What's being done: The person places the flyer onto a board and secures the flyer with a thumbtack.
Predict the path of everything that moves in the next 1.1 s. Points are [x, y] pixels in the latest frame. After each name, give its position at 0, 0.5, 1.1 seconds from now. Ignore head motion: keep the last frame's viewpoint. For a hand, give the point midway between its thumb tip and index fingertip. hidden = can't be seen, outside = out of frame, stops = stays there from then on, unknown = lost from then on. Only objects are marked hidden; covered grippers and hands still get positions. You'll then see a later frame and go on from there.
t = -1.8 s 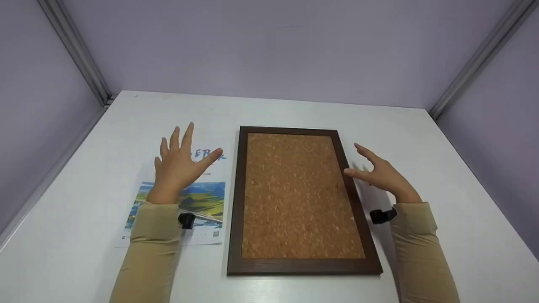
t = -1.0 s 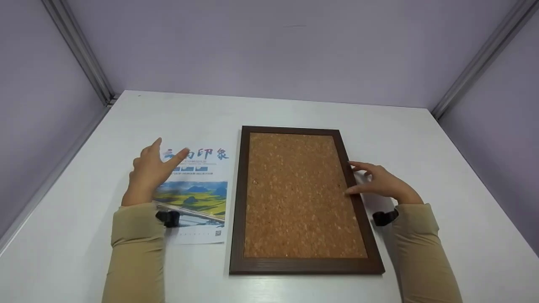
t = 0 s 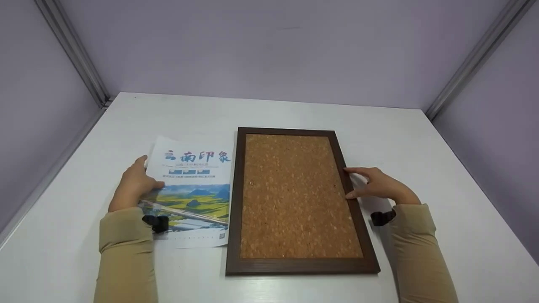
colorful landscape flyer: [187, 190] [180, 184] [184, 172]

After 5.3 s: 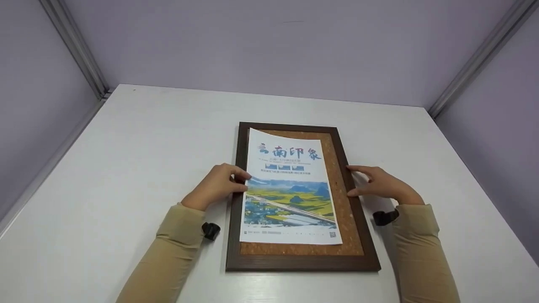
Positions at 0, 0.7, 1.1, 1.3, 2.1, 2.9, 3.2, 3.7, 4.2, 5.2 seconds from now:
left hand: [250, 182] [251, 183] [251, 184] [251, 184] [251, 184] [251, 176] [249, 170] [249, 172] stops

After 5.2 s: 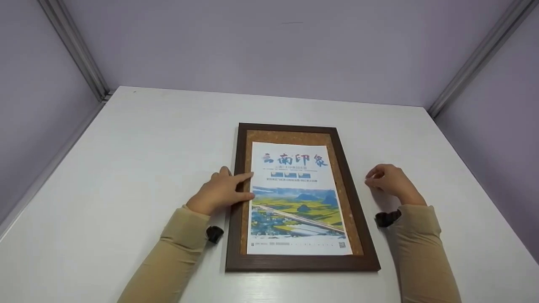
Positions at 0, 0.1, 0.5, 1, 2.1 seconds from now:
small thumbtack: [366, 179] [366, 180] [367, 180] [366, 180] [343, 170]
right hand: [366, 179] [366, 179] [367, 180] [367, 180] [344, 169]

